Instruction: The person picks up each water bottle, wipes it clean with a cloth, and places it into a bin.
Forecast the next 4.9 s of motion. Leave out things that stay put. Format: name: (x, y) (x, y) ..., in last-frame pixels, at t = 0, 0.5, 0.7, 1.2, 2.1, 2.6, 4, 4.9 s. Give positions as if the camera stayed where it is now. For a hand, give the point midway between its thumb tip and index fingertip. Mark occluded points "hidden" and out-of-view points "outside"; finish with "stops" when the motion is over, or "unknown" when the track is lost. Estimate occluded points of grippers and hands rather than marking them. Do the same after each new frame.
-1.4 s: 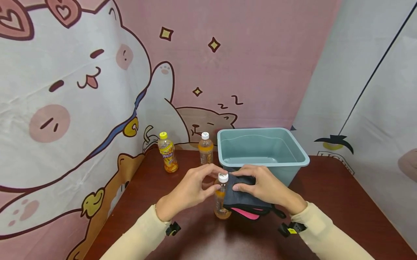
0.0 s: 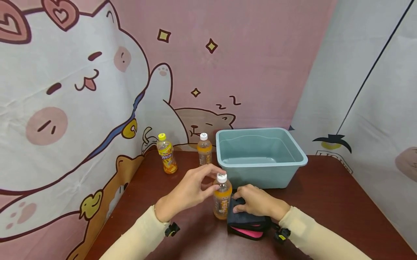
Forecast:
dark grey and pink cloth: (248, 220) (248, 218) (248, 213) (249, 203) (248, 202) (249, 212) (249, 207) (246, 198)
right hand: (236, 207) (235, 203) (236, 197) (236, 187) (237, 187) (236, 200) (236, 190) (235, 181)

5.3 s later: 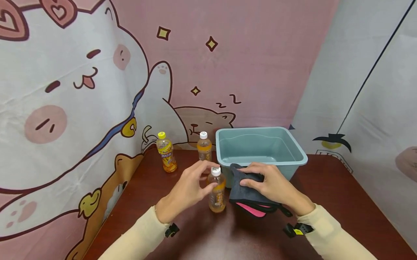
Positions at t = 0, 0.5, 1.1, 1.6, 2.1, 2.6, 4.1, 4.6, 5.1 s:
white-capped bottle of orange drink: (217, 191) (210, 181) (206, 173) (206, 170) (209, 164) stops
yellow-capped bottle with yellow label: (166, 153) (166, 153) (166, 153) (166, 153) (166, 153) (169, 153) (170, 159) (179, 168) (188, 179)
dark grey and pink cloth: (252, 194) (258, 193) (260, 194) (262, 197) (262, 199) (263, 200) stops
left hand: (223, 178) (214, 166) (211, 157) (211, 156) (202, 149) (172, 136) (168, 142) (178, 151) (189, 163)
right hand: (243, 178) (249, 176) (253, 178) (255, 181) (255, 184) stops

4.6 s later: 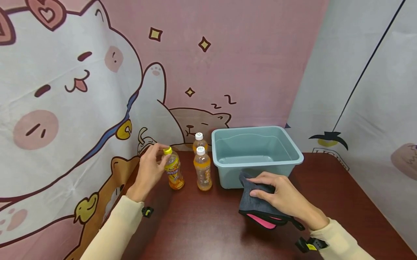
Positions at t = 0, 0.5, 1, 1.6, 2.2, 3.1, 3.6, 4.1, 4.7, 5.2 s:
yellow-capped bottle with yellow label: (173, 170) (182, 181) (191, 190) (206, 197) (215, 200) stops
dark grey and pink cloth: (261, 203) (259, 203) (253, 202) (246, 200) (239, 199) (243, 209) (244, 221) (244, 222) (242, 214) (241, 204)
left hand: (173, 153) (184, 164) (194, 173) (210, 180) (223, 184) stops
right hand: (254, 188) (251, 187) (245, 187) (238, 185) (232, 181) (234, 193) (232, 209) (231, 210) (231, 198) (231, 186)

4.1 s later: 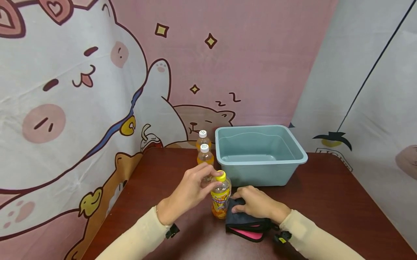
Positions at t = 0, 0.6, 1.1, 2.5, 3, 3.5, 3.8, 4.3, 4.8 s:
dark grey and pink cloth: (247, 220) (246, 212) (245, 202) (242, 201) (245, 209) (246, 220) (246, 223) (244, 217) (245, 205)
right hand: (234, 207) (235, 196) (235, 184) (234, 184) (237, 191) (234, 208) (235, 210) (234, 201) (236, 187)

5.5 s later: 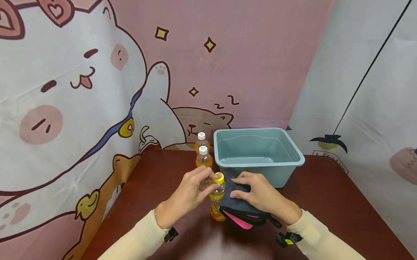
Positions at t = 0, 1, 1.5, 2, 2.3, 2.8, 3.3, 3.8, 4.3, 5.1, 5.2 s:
dark grey and pink cloth: (242, 207) (242, 220) (243, 212) (242, 204) (239, 198) (242, 198) (247, 195) (243, 199) (246, 207) (246, 220) (247, 222)
right hand: (234, 189) (231, 204) (233, 194) (233, 186) (230, 182) (233, 182) (237, 179) (233, 184) (236, 191) (233, 210) (233, 212)

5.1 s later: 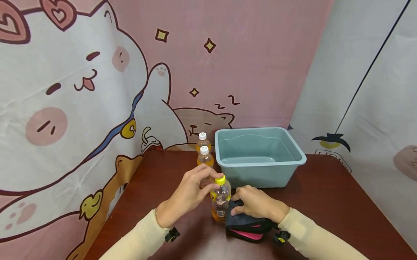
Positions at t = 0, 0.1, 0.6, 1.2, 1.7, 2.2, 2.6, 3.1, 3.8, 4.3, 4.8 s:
dark grey and pink cloth: (248, 220) (248, 222) (247, 222) (247, 212) (244, 201) (245, 203) (246, 210) (246, 220) (246, 223) (246, 218) (247, 205)
right hand: (234, 210) (234, 212) (234, 211) (235, 197) (233, 183) (235, 187) (236, 194) (234, 208) (234, 212) (233, 202) (235, 189)

